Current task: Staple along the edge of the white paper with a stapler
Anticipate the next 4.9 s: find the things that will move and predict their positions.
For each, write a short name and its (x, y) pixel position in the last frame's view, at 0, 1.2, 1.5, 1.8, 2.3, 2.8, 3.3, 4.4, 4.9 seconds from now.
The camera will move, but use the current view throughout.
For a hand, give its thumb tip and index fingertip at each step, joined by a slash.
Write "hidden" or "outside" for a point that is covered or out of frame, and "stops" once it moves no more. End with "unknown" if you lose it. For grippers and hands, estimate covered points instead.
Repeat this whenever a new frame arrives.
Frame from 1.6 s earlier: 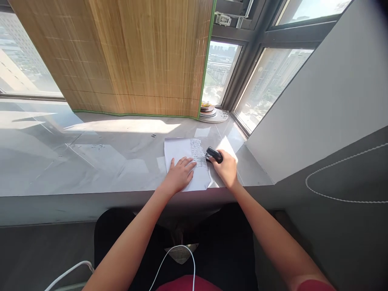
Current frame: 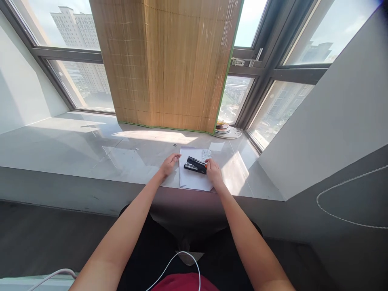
black stapler: (196, 166) (177, 161) (177, 161) (180, 160) (179, 160) (194, 161) (199, 166) stops
left hand: (177, 158)/(181, 157) (174, 158)/(175, 157) (174, 154)/(175, 157) (174, 155)/(173, 155) (173, 156)/(173, 156) (179, 159)/(177, 160) (182, 164)/(181, 165) (182, 162)/(182, 163) (177, 158)/(178, 160)
right hand: (209, 163)/(204, 163) (185, 162)/(179, 160) (185, 162)/(179, 161) (189, 161)/(182, 159) (189, 161)/(182, 159) (196, 165)/(196, 160) (184, 169)/(179, 166) (225, 147)/(222, 146) (222, 159)/(220, 161)

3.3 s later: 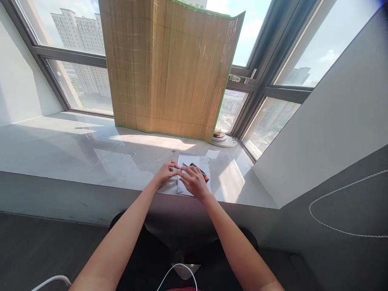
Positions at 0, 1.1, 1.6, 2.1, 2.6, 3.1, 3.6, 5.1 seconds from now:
small strip of staples: (173, 151) (173, 151) (173, 151) (177, 157) (182, 163) hidden hidden hidden
left hand: (182, 171)/(180, 172) (182, 169)/(181, 170) (177, 165)/(177, 166) (172, 156)/(176, 153) (180, 165)/(183, 166) (184, 168)/(187, 166) (183, 169)/(187, 169) (184, 169)/(186, 171)
right hand: (184, 176)/(179, 173) (223, 155)/(220, 154) (220, 167)/(218, 169) (219, 167)/(218, 170) (218, 167)/(217, 170) (198, 174)/(198, 170) stops

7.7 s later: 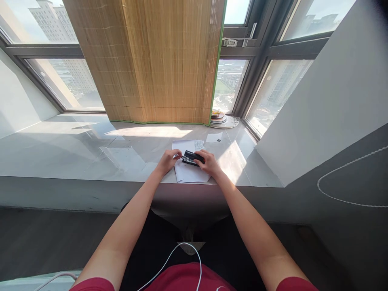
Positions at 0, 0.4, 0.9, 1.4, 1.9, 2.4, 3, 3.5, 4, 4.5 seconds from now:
left hand: (180, 157)/(181, 157) (178, 154)/(180, 156) (176, 162)/(181, 163) (180, 161)/(183, 162) (176, 151)/(178, 150) (177, 151)/(179, 150) (180, 156)/(182, 155) stops

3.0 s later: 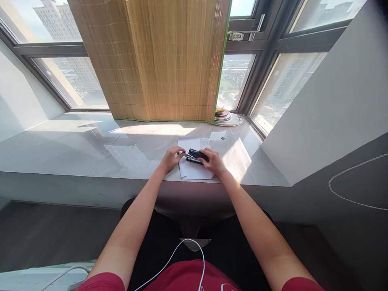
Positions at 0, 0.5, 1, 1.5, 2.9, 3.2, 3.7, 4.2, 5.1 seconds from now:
black stapler: (197, 156) (197, 156) (197, 156) (197, 157) (206, 163) (174, 160) (190, 162) (190, 162) (199, 164)
white paper with handwriting: (196, 161) (196, 161) (196, 161) (196, 161) (203, 158) (173, 156) (188, 158) (201, 159) (198, 159)
left hand: (184, 154)/(186, 153) (184, 155)/(186, 155) (184, 155)/(186, 155) (187, 160)/(188, 153) (154, 154)/(157, 152) (149, 148)/(154, 150) (151, 149)/(155, 154) (161, 153)/(162, 154) (186, 159)/(187, 156)
right hand: (199, 158)/(197, 154) (199, 158)/(197, 154) (199, 158)/(197, 154) (202, 156)/(196, 152) (198, 142)/(199, 136) (169, 141)/(173, 134) (185, 143)/(189, 134) (197, 142)/(200, 135) (200, 165)/(196, 158)

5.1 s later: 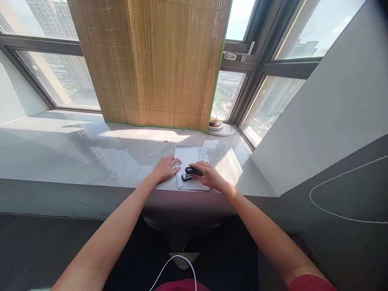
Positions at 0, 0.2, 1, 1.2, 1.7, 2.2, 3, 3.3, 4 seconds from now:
black stapler: (193, 173) (209, 169) (219, 172) (218, 172) (217, 171) (216, 172) (222, 169) stops
left hand: (179, 167)/(181, 163) (179, 167)/(180, 164) (192, 173)/(195, 170) (210, 188)/(212, 178) (210, 189)/(214, 177) (210, 188)/(213, 176) (210, 188)/(213, 176) (209, 187)/(208, 171) (196, 173)/(196, 166)
right hand: (193, 174)/(190, 166) (209, 170)/(205, 163) (219, 172)/(216, 162) (217, 172)/(213, 162) (220, 168)/(214, 163) (219, 170)/(212, 165) (227, 168)/(222, 162) (227, 168)/(223, 161) (226, 172)/(222, 160)

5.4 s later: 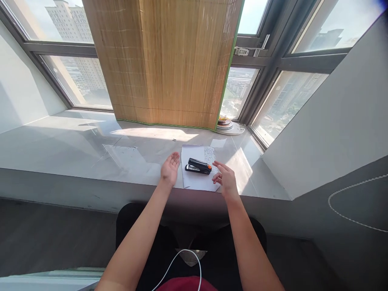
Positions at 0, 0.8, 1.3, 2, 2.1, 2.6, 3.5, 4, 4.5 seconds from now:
black stapler: (199, 167) (197, 166) (186, 165) (196, 166) (194, 164) (198, 166) (198, 166) (198, 166) (195, 159)
left hand: (170, 156)/(175, 152) (167, 157)/(174, 153) (165, 158)/(171, 154) (154, 160)/(169, 153) (154, 160)/(170, 152) (159, 158)/(171, 153) (175, 135)/(176, 135) (175, 141)/(175, 140) unknown
right hand: (214, 164)/(212, 161) (208, 162)/(207, 163) (192, 168)/(186, 165) (195, 166)/(197, 165) (191, 165)/(193, 160) (167, 165)/(165, 169) (226, 145)/(224, 143) (206, 166)/(200, 159) (199, 167)/(192, 154)

